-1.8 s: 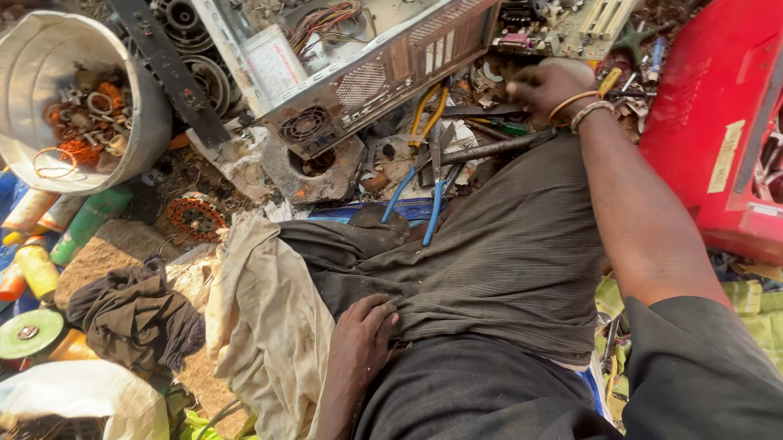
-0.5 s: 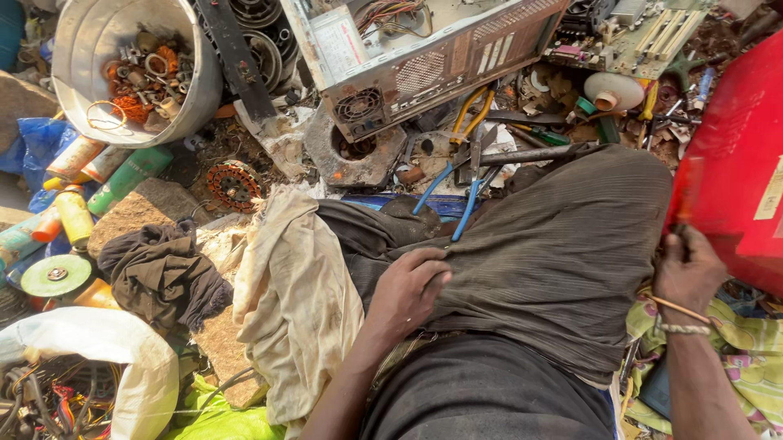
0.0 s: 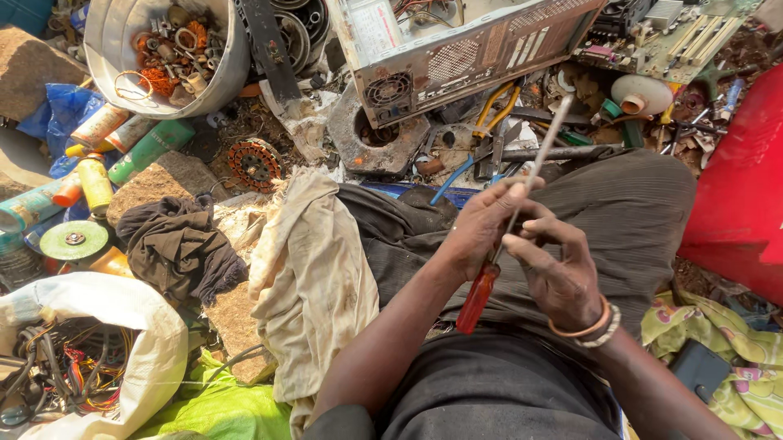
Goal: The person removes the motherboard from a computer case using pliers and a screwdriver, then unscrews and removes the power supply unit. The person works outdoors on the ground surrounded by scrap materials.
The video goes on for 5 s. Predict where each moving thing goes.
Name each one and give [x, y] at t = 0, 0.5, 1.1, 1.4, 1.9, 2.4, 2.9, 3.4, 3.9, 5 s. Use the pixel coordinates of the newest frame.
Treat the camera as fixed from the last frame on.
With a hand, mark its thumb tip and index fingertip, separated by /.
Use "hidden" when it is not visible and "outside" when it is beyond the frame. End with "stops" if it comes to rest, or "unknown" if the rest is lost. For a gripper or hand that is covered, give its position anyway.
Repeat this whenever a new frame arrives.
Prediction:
red-handled screwdriver: [507, 232] [468, 174] [456, 162] [461, 160] [461, 160] [455, 145] [465, 146] [454, 163] [445, 163] [439, 168]
open metal computer case: [453, 37] [453, 37] [446, 12] [448, 12] [446, 12] [446, 7] [448, 8] [432, 23] stops
left hand: [517, 188]/[537, 188] [452, 126]/[458, 123] [399, 66]/[401, 22] [407, 62]/[404, 19] [411, 61]/[401, 18] [404, 48]/[412, 21] [399, 52]/[409, 17] [407, 97]/[400, 90] [439, 129]/[463, 137] [426, 115]/[428, 113]
right hand: [509, 253]/[515, 235] [474, 237]/[469, 225] [490, 206]/[473, 205] [493, 203]/[475, 199] [491, 204]/[475, 200] [488, 179]/[460, 187] [500, 169]/[472, 172] [471, 194]/[461, 192] [462, 173]/[446, 187] [438, 165]/[436, 168]

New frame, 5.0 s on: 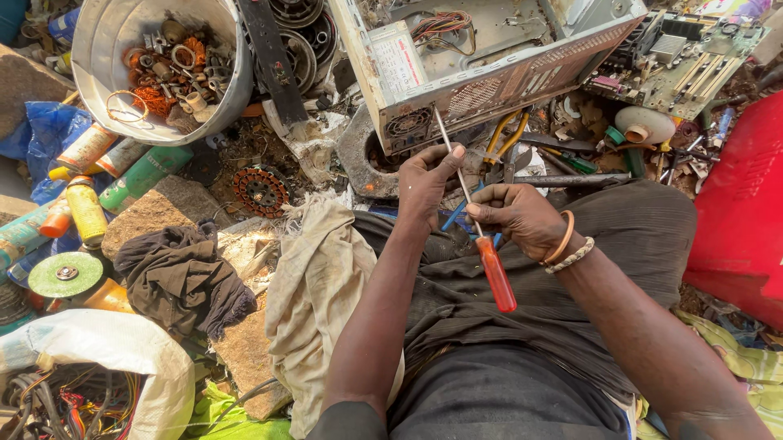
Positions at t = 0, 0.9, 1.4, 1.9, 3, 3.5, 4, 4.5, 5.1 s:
red-handled screwdriver: [471, 205] [483, 215] [490, 241] [485, 242] [434, 221] [429, 222] [434, 221] [449, 214] [455, 198]
left hand: [457, 151]/[456, 146] [428, 110]/[434, 113] [173, 308]/[180, 305] outside [410, 171]/[415, 176] [410, 168]/[414, 174] [364, 122]/[384, 126] [393, 126]/[410, 131] [401, 127]/[414, 129]
right hand: [473, 205]/[468, 206] [485, 204]/[466, 202] [487, 224]/[472, 223] [480, 221]/[464, 218] [426, 203]/[420, 210] [420, 203]/[411, 209] [456, 235]/[435, 233] [465, 236]/[454, 226] [461, 245]/[473, 221]

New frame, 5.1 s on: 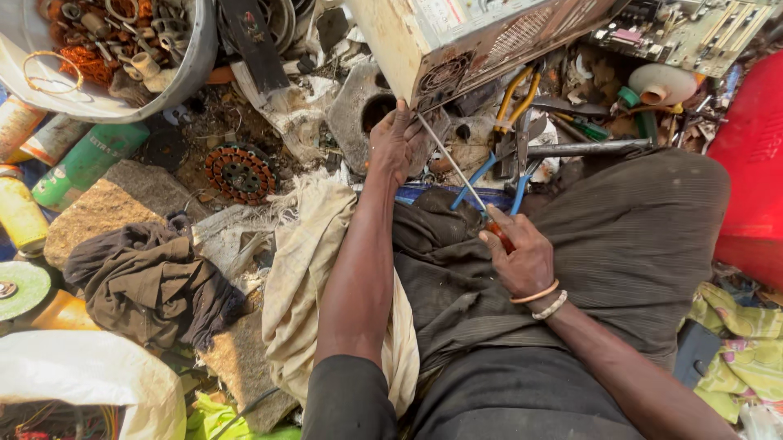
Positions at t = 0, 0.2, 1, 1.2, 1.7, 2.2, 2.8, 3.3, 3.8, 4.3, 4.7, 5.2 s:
red-handled screwdriver: [471, 191] [474, 200] [461, 201] [462, 202] [457, 199] [455, 203] [451, 202] [449, 203] [450, 205] [449, 207] [473, 214] [496, 213]
left hand: [401, 113]/[411, 114] [400, 107]/[412, 108] [435, 136]/[431, 144] [432, 135]/[436, 142] [432, 136]/[437, 139] [423, 133]/[435, 133] [415, 127]/[431, 127] [413, 122]/[429, 124] [418, 128]/[424, 132] [417, 128]/[422, 128] [408, 121]/[415, 126] [252, 264]/[252, 254]
right hand: [481, 241]/[490, 214] [505, 224]/[480, 228] [458, 195]/[460, 200] [453, 198]/[459, 198] [450, 200]/[454, 196] [471, 238]/[468, 235] [460, 244]/[460, 236] [466, 250]/[459, 242] [457, 195]/[441, 203] [447, 199]/[445, 203] [470, 212]/[475, 213] [493, 198]/[491, 200]

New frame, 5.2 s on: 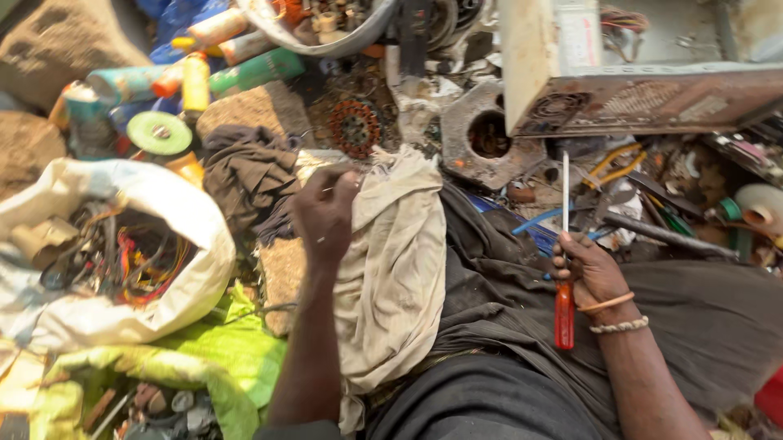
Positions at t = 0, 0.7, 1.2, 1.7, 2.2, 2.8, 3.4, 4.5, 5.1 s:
red-handled screwdriver: [565, 251] [567, 236] [582, 226] [551, 233] [563, 236] [564, 234] [566, 237] [580, 220] [576, 230]
open metal computer case: [642, 59] [642, 59] [642, 59] [642, 59] [642, 59] [642, 59] [642, 59] [708, 98] [763, 99]
left hand: [346, 181]/[349, 174] [468, 245]/[451, 231] [563, 220]/[550, 219] [549, 207]/[545, 206] [564, 211]/[559, 207] [565, 211]/[559, 206] [566, 209]/[559, 204] [643, 86]/[616, 72] [654, 72]/[634, 59]
right hand: [569, 235]/[565, 237] [562, 254]/[549, 235] [568, 266]/[564, 261] [554, 267]/[551, 260] [561, 268]/[559, 259] [563, 270]/[563, 261] [561, 267]/[568, 256] [601, 258]/[574, 253] [587, 251]/[570, 251]

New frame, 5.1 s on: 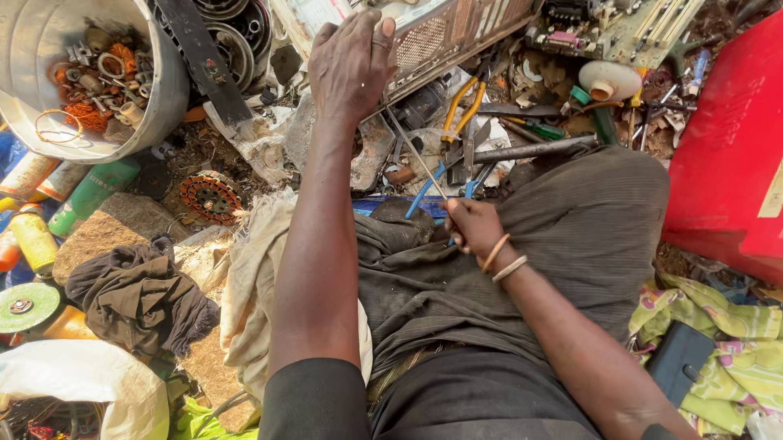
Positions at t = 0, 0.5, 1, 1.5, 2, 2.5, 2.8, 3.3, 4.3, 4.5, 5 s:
red-handled screwdriver: [434, 183] [434, 180] [431, 181] [433, 183] [430, 185] [433, 185] [433, 183] [433, 190] [431, 204] [425, 210] [434, 214]
open metal computer case: [422, 27] [398, 17] stops
left hand: [386, 24]/[377, 17] [377, 161]/[387, 165] [425, 163]/[431, 167] [425, 170]/[430, 170] [426, 166]/[430, 169] [420, 169]/[424, 163] [422, 161]/[415, 158] [413, 154]/[407, 150] [368, 119]/[374, 120] [286, 170]/[296, 165] [174, 426]/outside
right hand: [450, 197]/[442, 203] [440, 209]/[451, 191] [446, 211]/[437, 207] [448, 215]/[453, 205] [449, 209]/[440, 209] [441, 190]/[434, 203] [429, 197]/[435, 197] [424, 193]/[425, 194] [423, 205]/[430, 201] [422, 216]/[427, 212] [428, 216]/[430, 214]

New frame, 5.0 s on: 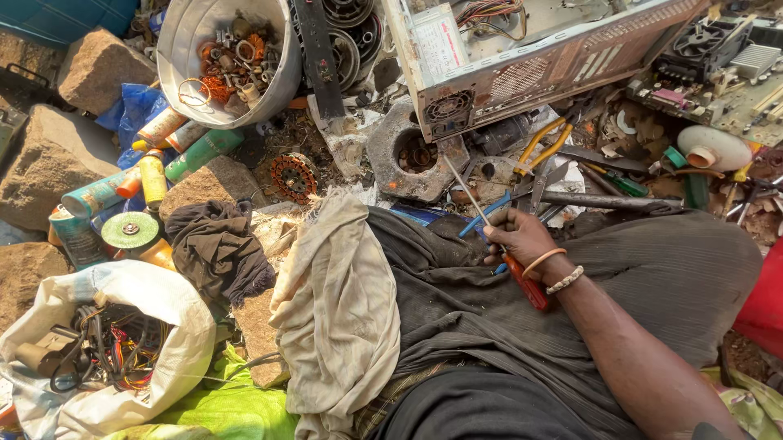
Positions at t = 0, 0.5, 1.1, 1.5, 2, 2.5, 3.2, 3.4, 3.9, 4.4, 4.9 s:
grey power supply unit with wires: [440, 55] [440, 55] [440, 55] outside [441, 12] outside outside outside outside outside outside
open metal computer case: [532, 39] [532, 39] outside outside outside outside outside outside outside outside outside
left hand: [221, 344]/[206, 352] [429, 95]/[456, 54] [468, 83]/[452, 47] outside outside outside [412, 0]/outside outside outside outside [504, 39]/[467, 58]
right hand: [487, 228]/[489, 227] [484, 232]/[486, 226] [477, 218]/[484, 208] [472, 33]/outside [462, 72]/outside outside outside outside outside outside outside

